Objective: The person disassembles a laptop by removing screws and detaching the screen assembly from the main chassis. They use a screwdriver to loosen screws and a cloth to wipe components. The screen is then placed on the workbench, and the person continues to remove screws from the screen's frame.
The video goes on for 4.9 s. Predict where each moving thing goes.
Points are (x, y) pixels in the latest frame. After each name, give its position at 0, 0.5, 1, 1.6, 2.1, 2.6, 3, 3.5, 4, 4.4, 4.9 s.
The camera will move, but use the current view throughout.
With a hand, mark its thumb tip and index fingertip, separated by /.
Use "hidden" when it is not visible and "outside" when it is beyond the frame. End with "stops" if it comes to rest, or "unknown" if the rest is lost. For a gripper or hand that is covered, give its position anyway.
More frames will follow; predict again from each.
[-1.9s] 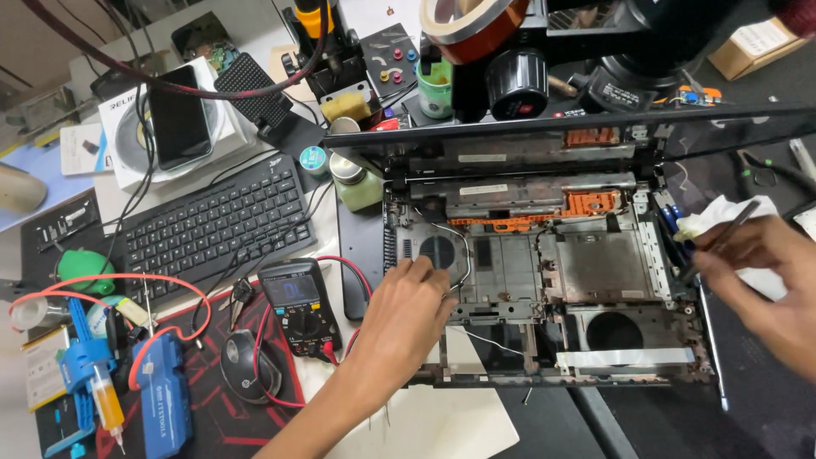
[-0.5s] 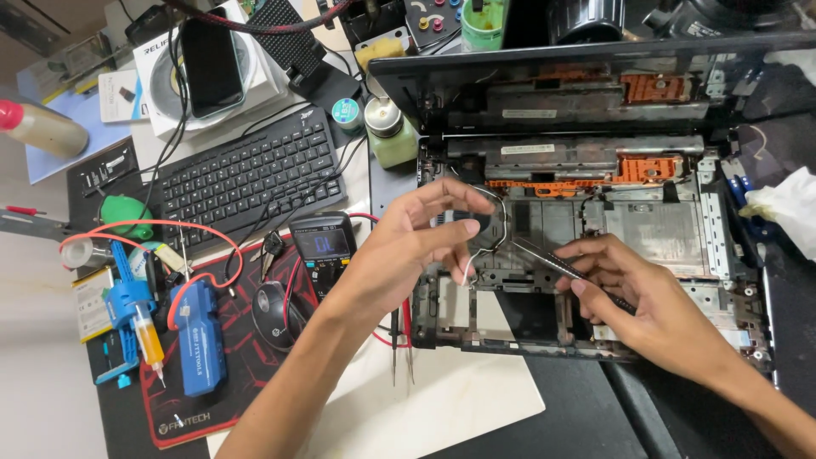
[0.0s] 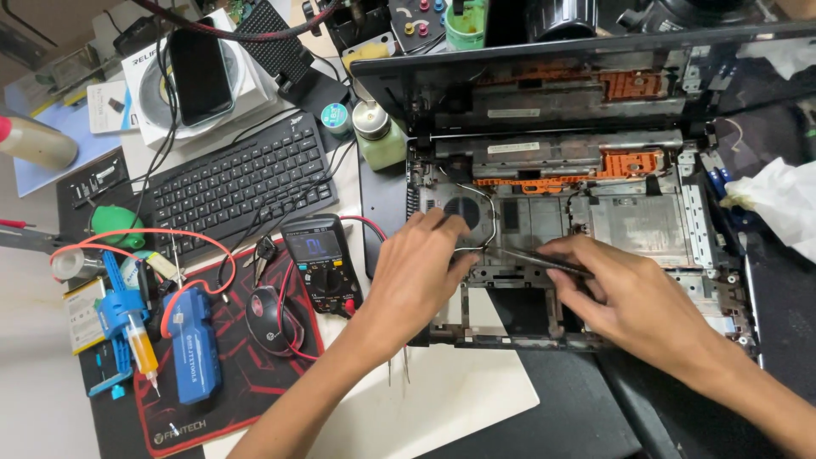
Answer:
metal tweezers: (548, 261) (521, 258) (525, 257) (542, 241) (536, 232) (536, 227) (541, 219) (517, 210) (643, 288) (674, 289) (514, 268)
thin white antenna wire: (490, 238) (492, 241) (492, 241) (495, 237) (493, 234) (490, 229) (497, 229) (467, 215) (455, 236) stops
left hand: (471, 256)/(461, 234) (464, 251)/(463, 249) (484, 255)/(481, 252) (484, 246)/(477, 240) (484, 244)/(477, 235) (485, 235)/(478, 230) (486, 235)/(477, 228) (465, 223)/(456, 196) (532, 277)/(532, 243) (461, 249)/(448, 235) (377, 181)/(355, 117)
right hand: (551, 283)/(550, 254) (533, 277)/(522, 246) (544, 273)/(532, 248) (562, 262)/(551, 231) (558, 248)/(548, 227) (565, 246)/(551, 222) (566, 237)/(554, 217) (540, 227)/(530, 205) (663, 331)/(647, 293) (668, 315)/(660, 265) (520, 296)/(497, 250)

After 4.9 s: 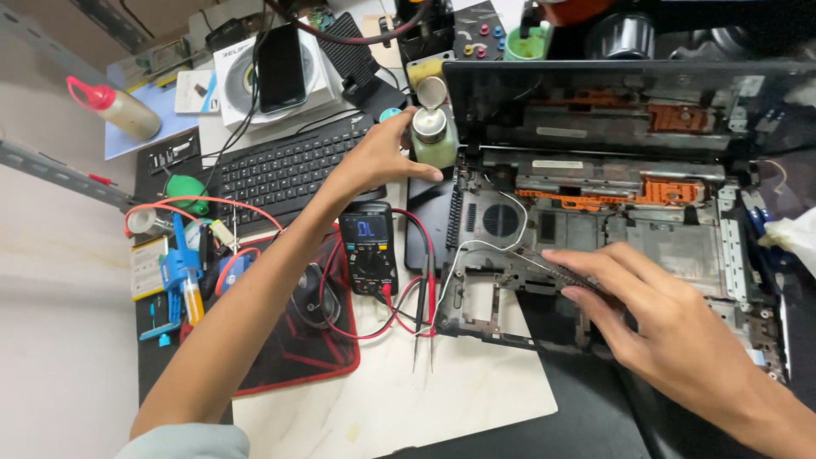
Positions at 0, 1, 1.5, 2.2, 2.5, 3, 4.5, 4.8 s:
metal tweezers: (567, 274) (470, 167) (469, 166) (550, 232) (647, 317) (765, 317) (757, 355) (790, 383)
white tissue: (796, 238) (796, 238) (796, 238) (796, 238) (796, 238) outside outside (787, 365)
green pump bottle with metal flip lid: (433, 139) (431, 170) stops
left hand: (437, 180)/(425, 120) (423, 194)/(426, 153) (425, 198)/(427, 146) (409, 217)/(392, 131) (635, 341)/(639, 297) (753, 337)/(759, 333) (759, 367)/(749, 376) (773, 381)/(773, 392)
right hand: (569, 301)/(552, 255) (506, 197)/(459, 159) (504, 197)/(459, 156) (568, 253)/(556, 232) (665, 318)/(648, 318) outside outside outside

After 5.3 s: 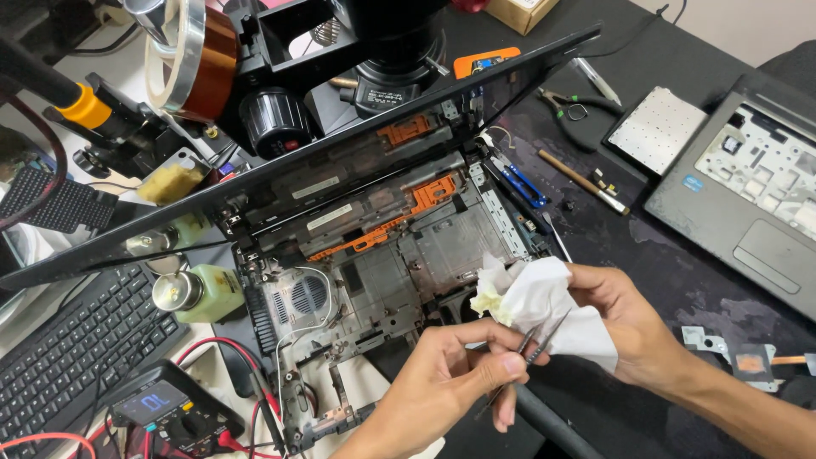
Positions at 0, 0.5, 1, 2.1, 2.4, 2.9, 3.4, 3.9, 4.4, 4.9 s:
metal tweezers: (525, 353) (555, 390) (522, 370) (471, 344) (404, 329) (318, 261) (315, 268) (310, 265) (304, 257) (286, 256)
white tissue: (542, 310) (643, 196) (563, 311) (557, 222) stops
thin white antenna wire: (315, 326) (315, 326) (315, 326) (315, 326) (315, 326) (334, 322) (340, 323) (339, 313) (347, 291) (333, 292)
left hand: (520, 360)/(535, 362) (535, 391)/(543, 392) (512, 379)/(526, 382) (484, 358)/(482, 356) (386, 356)/(385, 335) (251, 348)/(264, 318) (246, 354)/(257, 312) (247, 346)/(240, 276) (264, 349)/(260, 297) (253, 363)/(262, 323)
right hand: (556, 327)/(525, 295) (671, 217)/(642, 200) (580, 300)/(544, 277) (539, 335)/(520, 275) (438, 339)/(417, 302) (384, 272)/(338, 252) (361, 268)/(335, 254) (343, 267)/(329, 253) (336, 262)/(322, 243) (315, 262)/(303, 249)

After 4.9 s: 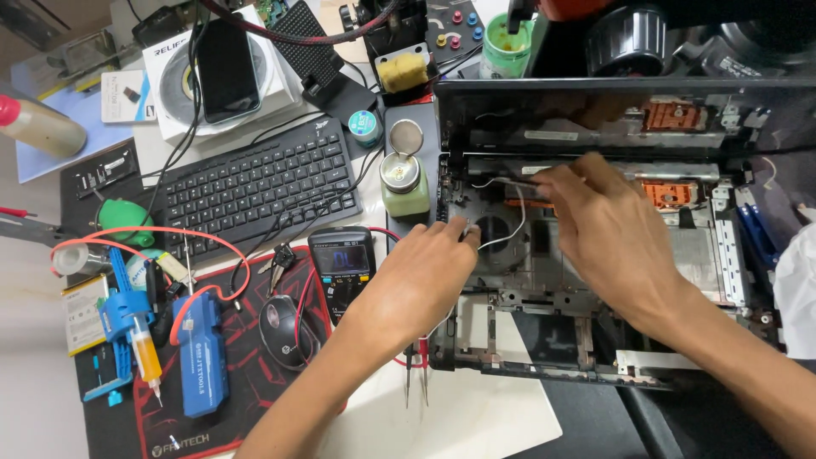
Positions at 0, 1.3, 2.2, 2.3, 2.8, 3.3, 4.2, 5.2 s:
metal tweezers: (525, 182) (538, 201) (561, 240) (560, 240) (567, 250) (756, 244) (655, 299) (702, 322)
thin white antenna wire: (507, 237) (506, 231) (480, 233) (476, 229) (436, 286) (422, 276) (485, 270) (485, 270)
thin black antenna wire: (590, 254) (590, 254) (590, 254) (590, 254) (590, 254) (590, 254) (590, 254) (601, 277)
left hand: (447, 265)/(465, 233) (471, 221)/(488, 184) (456, 190)/(476, 168) (450, 192)/(476, 162) (446, 187)/(462, 167) (436, 267)/(459, 243) (550, 307)/(580, 293) (599, 287)/(603, 282)
right hand: (555, 201)/(546, 183) (572, 213)/(562, 200) (587, 256)/(588, 235) (587, 257)/(588, 235) (596, 266)/(595, 243) (786, 267)/(782, 252) (679, 329)/(665, 279) (666, 324)/(662, 303)

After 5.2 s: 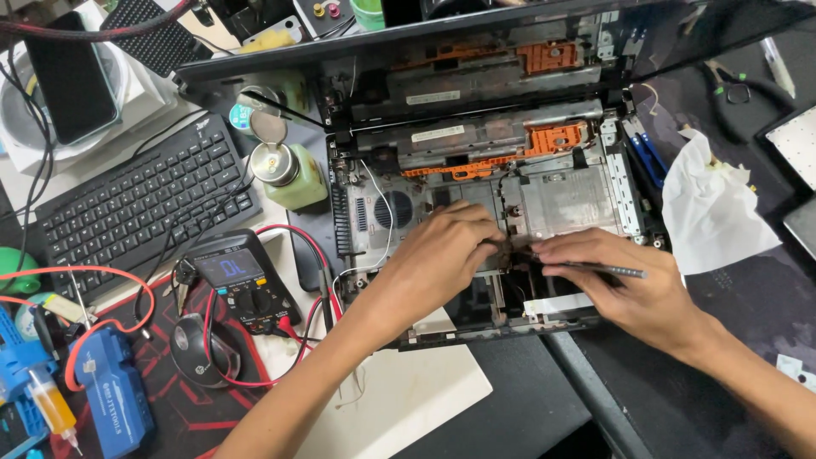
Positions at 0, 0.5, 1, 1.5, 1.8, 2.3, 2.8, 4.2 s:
metal tweezers: (587, 265) (578, 303) (561, 317) (589, 285) (573, 311) (597, 241) (561, 245) (557, 251)
thin black antenna wire: (506, 236) (505, 237) (506, 233) (515, 227) (510, 223) (506, 221) (506, 217) (503, 215)
left hand: (491, 250)/(497, 244) (491, 248)/(494, 242) (492, 247)/(495, 244) (494, 254)/(504, 230) (493, 246)/(507, 212) (495, 233)/(492, 224) (490, 231)/(490, 217) (482, 231)/(489, 218)
right hand: (559, 273)/(548, 254) (561, 295)/(545, 275) (548, 306)/(537, 286) (581, 282)/(564, 266) (548, 296)/(538, 275) (574, 244)/(569, 227) (562, 250)/(541, 232) (565, 250)/(533, 231)

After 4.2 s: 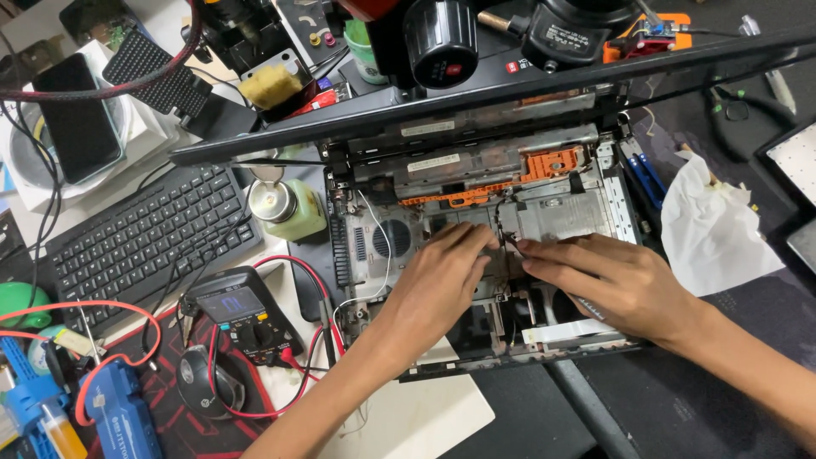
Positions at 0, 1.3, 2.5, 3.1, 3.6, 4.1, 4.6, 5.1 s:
metal tweezers: (557, 280) (627, 316) (749, 224) (712, 187) (694, 182) (690, 184) outside (798, 309)
thin black antenna wire: (501, 247) (531, 220) (510, 285) (529, 278) (510, 287) hidden hidden hidden
left hand: (481, 262)/(488, 249) (515, 226)/(512, 202) (556, 165)/(565, 157) (598, 158)/(595, 159) (583, 158)/(595, 146) (595, 164)/(610, 141) (518, 175)/(549, 136) (578, 233)/(589, 208)
right hand: (566, 279)/(532, 261) (590, 294)/(576, 277) (668, 224)/(689, 207) (650, 189)/(652, 173) (642, 184)/(649, 167) (645, 175)/(649, 167) (771, 195)/(776, 168) (758, 326)/(796, 281)

